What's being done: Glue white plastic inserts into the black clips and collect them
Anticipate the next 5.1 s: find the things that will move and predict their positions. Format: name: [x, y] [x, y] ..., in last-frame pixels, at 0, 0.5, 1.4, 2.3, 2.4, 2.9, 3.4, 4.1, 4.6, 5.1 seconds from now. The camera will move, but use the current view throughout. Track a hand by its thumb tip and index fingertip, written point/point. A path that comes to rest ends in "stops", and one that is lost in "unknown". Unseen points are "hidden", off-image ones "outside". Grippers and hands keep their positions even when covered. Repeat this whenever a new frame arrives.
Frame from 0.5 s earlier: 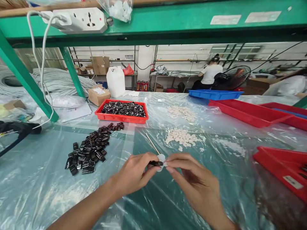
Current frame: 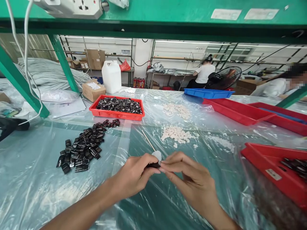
black clip: [153, 165] [141, 148] [142, 149] [147, 167] [147, 169] [149, 172] [149, 177] [149, 176] [130, 147] hidden
white plastic insert: hidden hidden hidden [154, 170] [154, 171] [156, 176] [155, 181] [155, 181] hidden hidden
left hand: [156, 168]/[158, 168] [144, 151]/[152, 143] [142, 152]/[148, 147] [150, 171]/[151, 171] [150, 172]/[150, 173] [153, 179]/[151, 173] [150, 183]/[152, 179] [150, 184]/[150, 177] [141, 147]/[135, 149] unknown
right hand: [163, 170]/[161, 169] [187, 136]/[184, 133] [212, 135]/[214, 134] [159, 173]/[159, 176] [159, 174]/[158, 177] [159, 179]/[159, 180] [157, 181]/[157, 180] [156, 180]/[156, 181] [170, 145]/[168, 146] [167, 145]/[164, 145]

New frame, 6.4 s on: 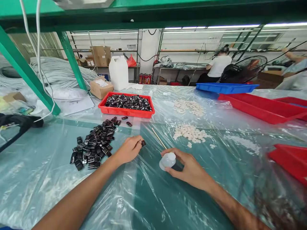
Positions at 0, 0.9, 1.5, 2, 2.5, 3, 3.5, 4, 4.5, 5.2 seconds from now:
translucent glue bottle: [167, 161] [174, 156] [180, 162] [182, 162] [182, 165] [186, 156] [181, 152] [181, 157] [185, 168] [189, 170]
black clip: [143, 143] [154, 149] [156, 151] [157, 153] [158, 153] [150, 149] [154, 150] [153, 150] [155, 154] [157, 157]
left hand: [141, 142]/[143, 148] [153, 152]/[159, 147] [154, 153]/[162, 149] [154, 154]/[163, 151] [155, 154]/[162, 152] [152, 151]/[155, 149] [155, 153]/[159, 149] [156, 154]/[158, 151] [156, 157]/[159, 154] [156, 158]/[160, 156]
right hand: [166, 166]/[164, 158] [177, 161]/[172, 149] [182, 167]/[178, 155] [185, 167]/[181, 158] [186, 171]/[181, 162] [186, 161]/[187, 149] [187, 152]/[180, 148] [181, 162]/[182, 152] [182, 174]/[190, 160] [186, 175]/[193, 162]

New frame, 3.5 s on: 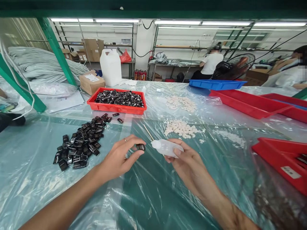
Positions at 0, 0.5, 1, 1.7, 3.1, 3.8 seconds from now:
translucent glue bottle: [167, 148] [166, 154] [169, 165] [172, 167] [152, 151] [152, 151]
black clip: [140, 147] [139, 147] [141, 151] [143, 154] [143, 155] [149, 165]
left hand: [141, 150]/[146, 146] [142, 151]/[145, 147] [142, 153]/[145, 150] [142, 155]/[146, 152] [143, 159]/[148, 155] [152, 171]/[152, 166]
right hand: [174, 148]/[167, 143] [167, 158]/[168, 148] [167, 171]/[172, 156] [170, 172]/[174, 159] [163, 152]/[161, 138] [174, 145]/[172, 145]

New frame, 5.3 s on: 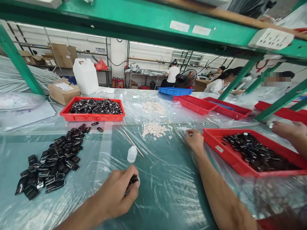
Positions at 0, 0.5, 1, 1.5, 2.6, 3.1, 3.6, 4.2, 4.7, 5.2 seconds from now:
black clip: [134, 180] [129, 176] [133, 172] [133, 169] [134, 171] [137, 176] [138, 174] [135, 175] [131, 168] hidden
white plastic insert: hidden hidden [157, 136] [135, 166] [136, 169] [139, 173] [140, 172] [136, 173] [134, 166] hidden
left hand: [137, 183]/[135, 184] [133, 177]/[128, 182] [135, 174]/[135, 175] [136, 173]/[136, 174] [136, 175]/[137, 177] [138, 180]/[141, 179] [136, 181]/[142, 174] [135, 180]/[140, 178] [130, 172]/[133, 170] unknown
right hand: [181, 126]/[180, 127] [168, 135]/[170, 137] [156, 136]/[156, 137] [139, 169]/[135, 165] [143, 172]/[135, 174] unknown

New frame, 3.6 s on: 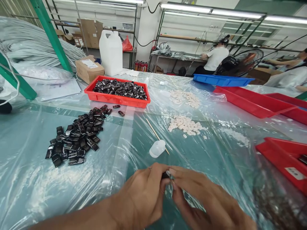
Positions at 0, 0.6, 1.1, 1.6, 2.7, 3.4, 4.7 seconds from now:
translucent glue bottle: [157, 149] [157, 149] [157, 149] [157, 149] hidden [178, 147] [188, 155]
black clip: [166, 175] [164, 177] [158, 166] hidden hidden hidden hidden
black clip: [121, 113] [121, 113] [121, 113] [121, 113] [128, 130] [150, 138] [156, 139]
white plastic insert: [169, 174] [167, 175] [163, 166] hidden hidden hidden hidden
left hand: [163, 183]/[172, 177] [164, 184]/[170, 183] [156, 170]/[160, 168] unknown

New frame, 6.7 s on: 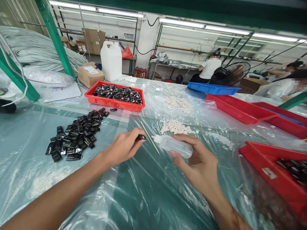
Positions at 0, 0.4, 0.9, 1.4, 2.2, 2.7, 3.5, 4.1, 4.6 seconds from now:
translucent glue bottle: [173, 146] [171, 148] [172, 149] [175, 151] [177, 152] [174, 154] [156, 147] stops
black clip: [141, 137] [143, 138] [146, 140] [147, 141] [148, 143] [148, 142] [148, 145] [151, 151] [153, 152]
left hand: [143, 140]/[144, 138] [142, 139]/[146, 138] [145, 142]/[148, 140] [145, 143]/[148, 141] [144, 142]/[149, 142] [146, 142]/[150, 142] [147, 146]/[152, 145] [151, 152]/[156, 152] [152, 152]/[156, 153]
right hand: [171, 151]/[174, 139] [168, 154]/[171, 142] [168, 155]/[170, 142] [169, 157]/[171, 145] [171, 158]/[171, 147] [170, 161]/[166, 150] [154, 150]/[154, 143] [174, 137]/[175, 135] [178, 135]/[178, 134]

